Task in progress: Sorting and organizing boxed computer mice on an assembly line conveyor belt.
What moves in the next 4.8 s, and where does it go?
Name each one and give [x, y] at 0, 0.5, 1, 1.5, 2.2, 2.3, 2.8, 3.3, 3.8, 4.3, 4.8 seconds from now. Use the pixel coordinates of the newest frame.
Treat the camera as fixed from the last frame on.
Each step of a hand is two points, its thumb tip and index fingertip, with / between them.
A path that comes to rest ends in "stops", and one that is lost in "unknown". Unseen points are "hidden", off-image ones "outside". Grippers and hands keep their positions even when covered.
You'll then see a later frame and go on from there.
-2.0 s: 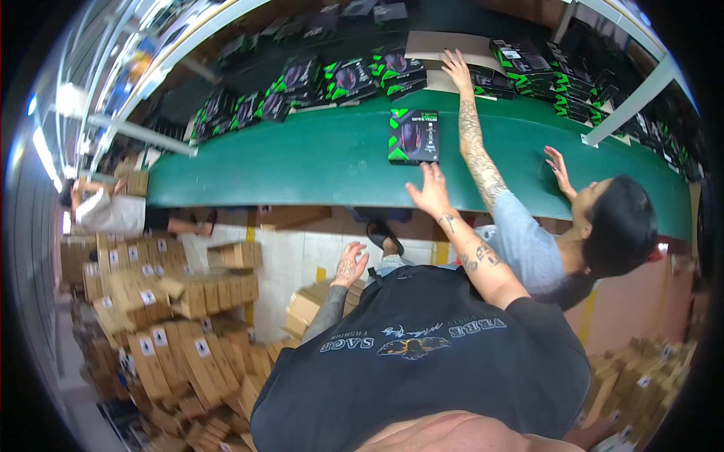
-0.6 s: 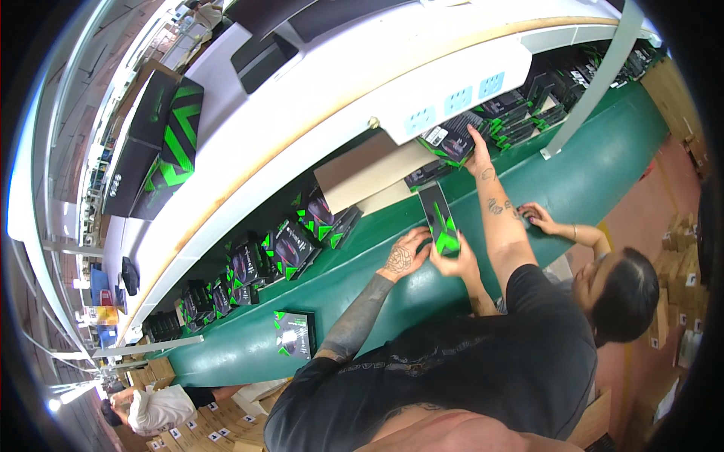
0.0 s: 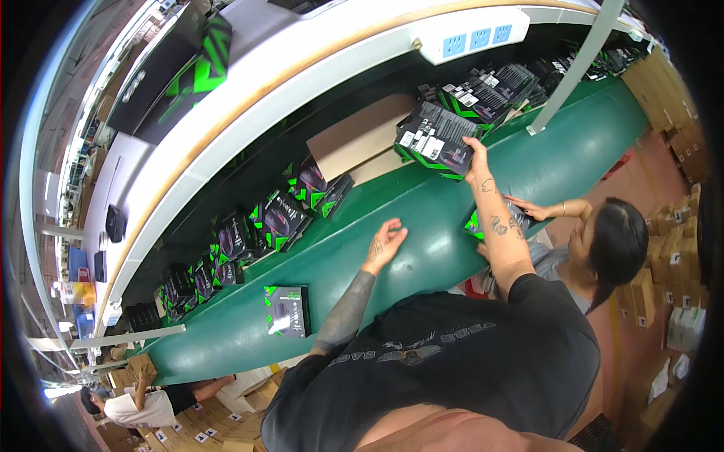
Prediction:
black and green mouse box: [436, 147] [365, 244] [336, 278] [342, 285] [341, 283] [342, 284] [348, 288] [348, 274] [346, 271] [347, 281] [348, 281]
black and green mouse box: [437, 136] [374, 237] [410, 246] [397, 260] [396, 257] [402, 251] [406, 251] [399, 241] [395, 248] [396, 258] [397, 254]
left hand: [405, 231]/[398, 220] [347, 258]/[362, 250] [357, 312]/[338, 300] [352, 310]/[318, 290] [352, 290]/[325, 251] [351, 288]/[317, 256] [339, 303]/[324, 310] [371, 298]/[333, 287] [335, 307]/[340, 307] [348, 322]/[348, 317] [350, 303]/[336, 296]
right hand: [466, 138]/[457, 138] [387, 264]/[388, 260] [412, 289]/[419, 266] [400, 266]/[410, 233] [391, 272]/[388, 232] [398, 261]/[413, 222] [418, 256]/[440, 258] [414, 258]/[421, 232] [386, 282]/[391, 277] [396, 328]/[387, 299] [411, 265]/[413, 247]

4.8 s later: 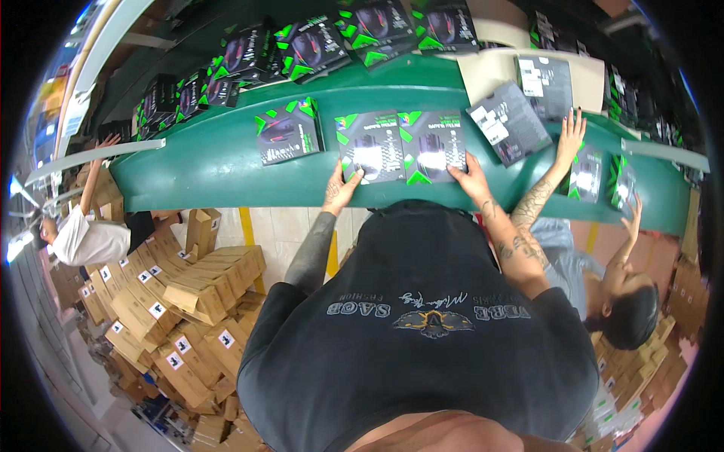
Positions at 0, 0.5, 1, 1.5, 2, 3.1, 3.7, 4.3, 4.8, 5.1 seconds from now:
black and green mouse box: [288, 130] [288, 130] [301, 141] [306, 157] stops
black and green mouse box: [370, 146] [304, 42] [353, 29] stops
black and green mouse box: [432, 146] [375, 33] [424, 30] stops
black and green mouse box: [509, 123] [509, 123] [509, 123] [520, 142] [499, 146] [408, 164] [403, 183] [394, 189] [466, 164] [492, 164]
black and green mouse box: [544, 86] [544, 86] [551, 143] [563, 140] [508, 149] [457, 155] [435, 136] [363, 125] [398, 135] [410, 153]
left hand: [361, 172]/[346, 156] [290, 68]/[283, 60] [315, 137]/[280, 127] [481, 148]/[449, 123] [451, 138]/[423, 106] [395, 175]/[366, 132] [408, 172]/[416, 133] [389, 160]/[346, 146] [397, 145]/[378, 114] [406, 200]/[385, 150]
right hand: [450, 166]/[460, 148] [402, 33]/[418, 16] [539, 140]/[552, 130] [538, 131]/[567, 129] [510, 156]/[535, 144] [448, 165]/[491, 139] [451, 159]/[468, 128] [423, 162]/[438, 138] [472, 153]/[495, 137] [474, 147]/[496, 137]

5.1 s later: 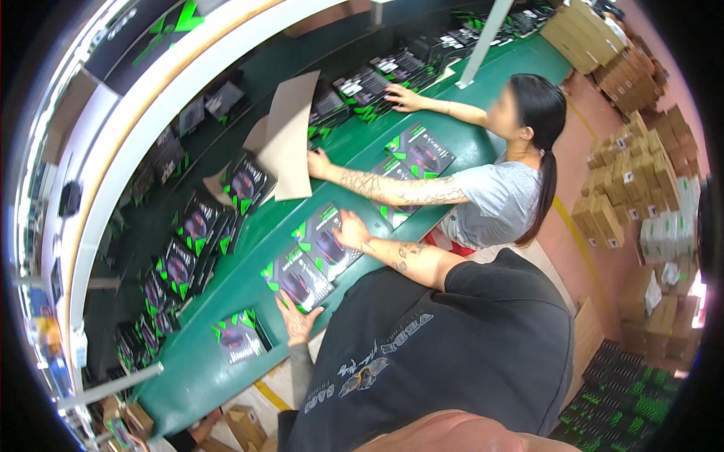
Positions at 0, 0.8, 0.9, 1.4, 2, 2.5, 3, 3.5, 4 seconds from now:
black and green mouse box: [241, 337] [241, 337] [241, 337] [241, 337] [241, 337] [229, 332] [241, 348] [240, 360] [196, 384]
black and green mouse box: [329, 240] [327, 237] [325, 237] [329, 238] [235, 237] [270, 274] [257, 282] [266, 321] [215, 357]
black and green mouse box: [295, 278] [308, 278] [307, 279] [309, 278] [234, 269] [191, 222] stops
left hand: [325, 310]/[280, 290] [311, 315]/[311, 314] [308, 315]/[308, 314] [316, 312]/[286, 302] [203, 309]/[198, 305] [265, 334]/[227, 331] [274, 363]/[253, 341] [300, 326]/[257, 331] [245, 364]/[210, 366]
right hand: [335, 231]/[345, 207] [355, 303]/[327, 270] [350, 304]/[324, 269] [358, 238]/[357, 209] [270, 235]/[266, 214] [295, 263]/[294, 244] [282, 275]/[273, 251] [303, 321]/[282, 297] [268, 334]/[262, 319]

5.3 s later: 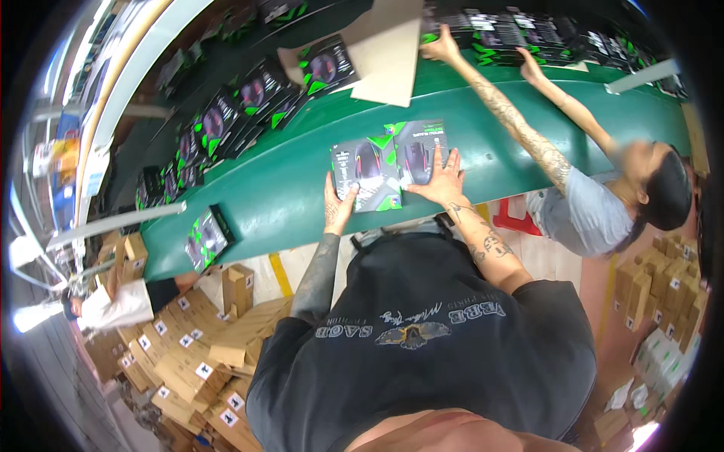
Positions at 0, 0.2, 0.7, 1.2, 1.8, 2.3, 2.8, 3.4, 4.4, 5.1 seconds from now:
black and green mouse box: [366, 175] [337, 184] [332, 184] [342, 174] [336, 174] [340, 173] [306, 123] [279, 87] stops
black and green mouse box: [421, 154] [381, 169] [345, 182] [332, 187] [332, 187] [332, 187] [332, 187] [376, 164] [361, 157] [349, 172]
black and green mouse box: hidden hidden hidden [293, 192] [293, 192] [293, 192] [293, 192] [340, 177] [309, 181] [299, 184]
left hand: [369, 186]/[337, 169] [351, 221]/[317, 183] [347, 196]/[327, 176] [351, 213]/[334, 173] [335, 202]/[310, 181] [354, 216]/[326, 181] [314, 160]/[297, 141] [358, 207]/[339, 175] [301, 211]/[315, 214] [301, 225]/[312, 225]
right hand: [417, 183]/[449, 142] [375, 184]/[382, 164] [369, 220]/[373, 169] [382, 203]/[399, 164] [393, 177]/[401, 191] [384, 210]/[378, 174] [355, 125]/[364, 103] [406, 179]/[406, 156] [387, 172]/[410, 147] [352, 238]/[341, 202]

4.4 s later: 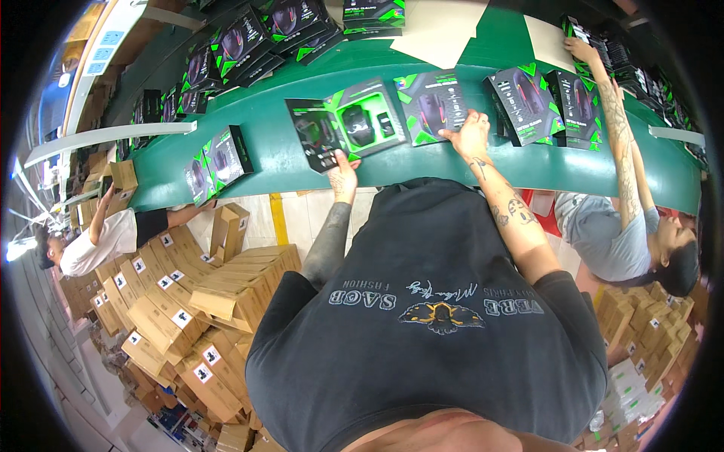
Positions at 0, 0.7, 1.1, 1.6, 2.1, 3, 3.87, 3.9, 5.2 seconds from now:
black and green mouse box: [432, 107] [421, 119] [408, 131] [403, 126] [369, 124] [369, 125] [404, 51] [416, 40] [444, 16]
black and green mouse box: [365, 118] [348, 119] [345, 122] [329, 121] [329, 121] [329, 121] [317, 57] [325, 44] [384, 13]
black and green mouse box: [525, 102] [525, 102] [525, 102] [493, 106] [438, 127] [432, 120] [480, 43] [492, 36] [499, 23]
black and green mouse box: [578, 110] [578, 110] [578, 110] [578, 110] [578, 110] [578, 110] [578, 110] [578, 110] [445, 92]
black and green mouse box: hidden hidden hidden hidden [588, 123] [588, 123] [588, 123] [588, 123] [483, 111]
black and green mouse box: hidden hidden hidden hidden hidden hidden [610, 106] [610, 106] [553, 115]
black and green mouse box: hidden hidden hidden [481, 96] [481, 96] [481, 96] [481, 96] [481, 96] [378, 93]
left hand: [338, 150]/[350, 158] [333, 166]/[341, 170] [337, 173]/[330, 147] [420, 167]/[414, 128] [399, 171]/[398, 129] [336, 135]/[314, 121] [297, 76]/[285, 67] [306, 60]/[293, 51] [393, 123]/[358, 96]
right hand: [445, 132]/[474, 114] [403, 192]/[401, 149] [463, 128]/[475, 104] [497, 118]/[529, 101] [438, 167]/[451, 123] [455, 157]/[459, 135] [491, 59]/[499, 51] [503, 49]/[510, 44] [548, 112]/[568, 113]

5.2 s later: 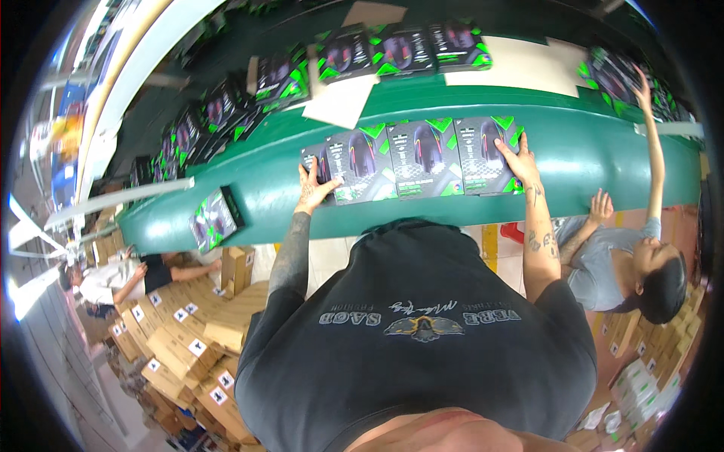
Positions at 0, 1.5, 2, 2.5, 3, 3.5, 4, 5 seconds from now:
black and green mouse box: [362, 164] [315, 193] [322, 185] [315, 192] [297, 202] [324, 184] [281, 114] [292, 70]
black and green mouse box: [424, 158] [360, 198] [363, 193] [362, 192] [358, 196] [376, 182] [341, 101] [347, 58]
black and green mouse box: [490, 155] [442, 179] [459, 176] [459, 176] [459, 173] [448, 175] [420, 95] [409, 56]
black and green mouse box: [317, 165] [280, 211] [282, 194] stops
left hand: [342, 182]/[313, 158] [403, 213]/[410, 211] [328, 203]/[289, 187] [328, 219]/[309, 202] [341, 197]/[326, 170] [297, 189]/[300, 180] [267, 134]/[258, 122] [357, 212]/[353, 182]
right hand: [497, 144]/[527, 135] [438, 230]/[452, 193] [420, 191]/[433, 162] [402, 229]/[410, 190] [476, 183]/[496, 164] [465, 183]/[487, 172] [446, 110]/[456, 96] [413, 213]/[409, 179]

